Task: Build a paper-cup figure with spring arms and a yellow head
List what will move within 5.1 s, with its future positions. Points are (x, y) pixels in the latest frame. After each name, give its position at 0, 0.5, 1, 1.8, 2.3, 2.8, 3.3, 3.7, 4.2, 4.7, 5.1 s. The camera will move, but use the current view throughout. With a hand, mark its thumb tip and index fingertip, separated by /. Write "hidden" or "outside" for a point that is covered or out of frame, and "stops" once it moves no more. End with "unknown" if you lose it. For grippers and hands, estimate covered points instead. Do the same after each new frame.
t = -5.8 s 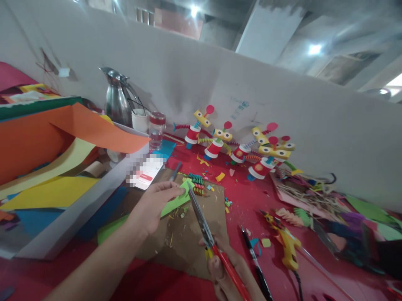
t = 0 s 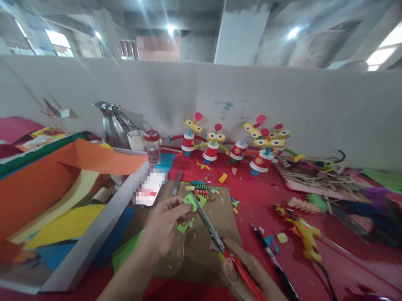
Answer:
scissors with red and yellow handles: (223, 250) (224, 249) (224, 250) (238, 247) (237, 260) stops
long green paper strip: (151, 230) (150, 229) (151, 231) (161, 229) (158, 233) (152, 233) (137, 234) (134, 232) stops
small green paper cutout: hidden hidden hidden (189, 204) (203, 215) (219, 227) (219, 226) (217, 233) stops
small green paper cutout: hidden hidden hidden hidden hidden hidden hidden hidden (200, 227) (212, 230) (214, 226)
left hand: (195, 204)/(187, 208) (195, 206)/(186, 210) (195, 206)/(188, 209) (187, 200)/(184, 204) (208, 219)/(206, 224) (191, 217)/(192, 208) (167, 216)/(171, 203) (221, 236)/(220, 226) (199, 227)/(208, 225) (217, 236)/(218, 222) (219, 231)/(217, 227)
right hand: (220, 262)/(214, 241) (222, 257)/(209, 249) (220, 257)/(212, 249) (233, 244)/(241, 241) (224, 239)/(218, 223) (224, 230)/(222, 229) (225, 230)/(223, 225) (221, 238)/(220, 233) (222, 234)/(222, 230) (221, 237)/(220, 232) (222, 235)/(219, 236)

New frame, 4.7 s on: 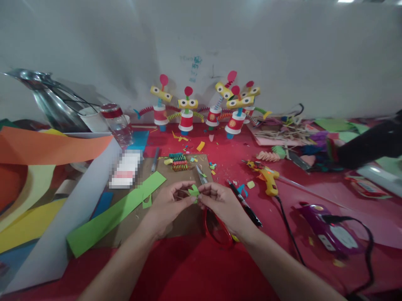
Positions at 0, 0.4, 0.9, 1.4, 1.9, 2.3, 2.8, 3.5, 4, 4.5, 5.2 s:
scissors with red and yellow handles: (212, 212) (212, 212) (212, 212) (214, 204) (224, 207) stops
small green paper cutout: (191, 193) (192, 190) (185, 185) (179, 181) (155, 168) (168, 178) (184, 195) stops
yellow and red paper spring: (180, 167) (180, 167) (180, 167) (180, 167) (180, 167) (179, 168) (182, 177) (181, 178) (179, 180) (176, 175) (172, 175)
yellow hot glue gun: (266, 175) (266, 175) (266, 175) (266, 175) (266, 175) (266, 175) (266, 175) (266, 175) (265, 169) (251, 168) (225, 165)
left hand: (194, 197)/(195, 185) (195, 192)/(193, 190) (184, 192)/(187, 194) (182, 180)/(180, 181) (155, 167)/(151, 170) (167, 177)/(168, 176) (183, 180)/(185, 173) (181, 180)/(177, 171) (184, 182)/(184, 172) (179, 179)/(175, 171) (176, 176)/(172, 173)
right hand: (197, 197)/(197, 193) (198, 195)/(196, 196) (206, 195)/(202, 199) (210, 194)/(209, 188) (220, 187)/(218, 183) (187, 170)/(180, 165) (188, 186)/(189, 180) (190, 188)/(191, 180) (251, 168)/(250, 170) unknown

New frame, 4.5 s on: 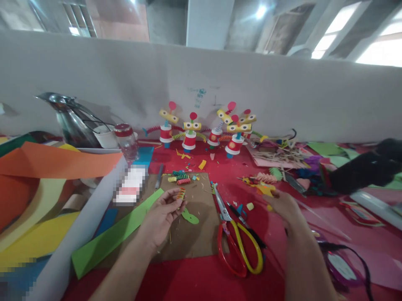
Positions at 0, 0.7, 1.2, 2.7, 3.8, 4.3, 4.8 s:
yellow hot glue gun: (251, 191) (226, 189) (218, 197) (218, 200) (222, 197) (221, 194) (242, 184)

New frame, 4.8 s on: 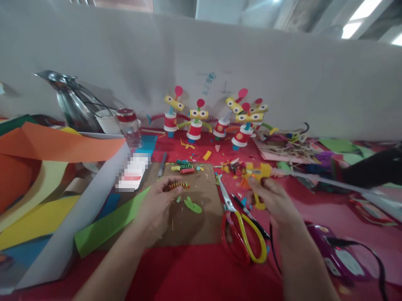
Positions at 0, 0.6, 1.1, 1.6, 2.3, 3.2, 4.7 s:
small green paper cutout: (195, 208) (195, 208) (195, 208) (195, 208) (195, 208) (195, 208) (205, 196)
yellow and red paper spring: (178, 186) (167, 198) (171, 202) (171, 205) (173, 193) (190, 189) (195, 192)
yellow hot glue gun: (251, 173) (266, 182) (267, 188) stops
left hand: (184, 185)/(182, 178) (169, 204)/(173, 201) (172, 208)/(180, 205) (172, 211)/(180, 208) (176, 200)/(178, 194) (193, 191)/(190, 182) (199, 198)/(196, 191)
right hand: (245, 178)/(248, 193) (260, 177)/(266, 175) (207, 197)/(202, 200) (203, 199)/(200, 201) (203, 200)/(198, 202) (206, 198)/(203, 193) (213, 196)/(207, 195)

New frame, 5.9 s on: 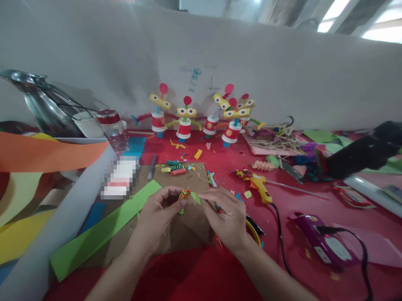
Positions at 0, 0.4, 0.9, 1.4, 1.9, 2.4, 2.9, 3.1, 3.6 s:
right hand: (203, 198)/(196, 199) (203, 198)/(197, 199) (201, 198)/(195, 200) (201, 198)/(193, 201) (201, 199)/(195, 197) (197, 200)/(191, 197) (195, 199)/(193, 199) (194, 200)/(194, 199) (192, 202)/(196, 192)

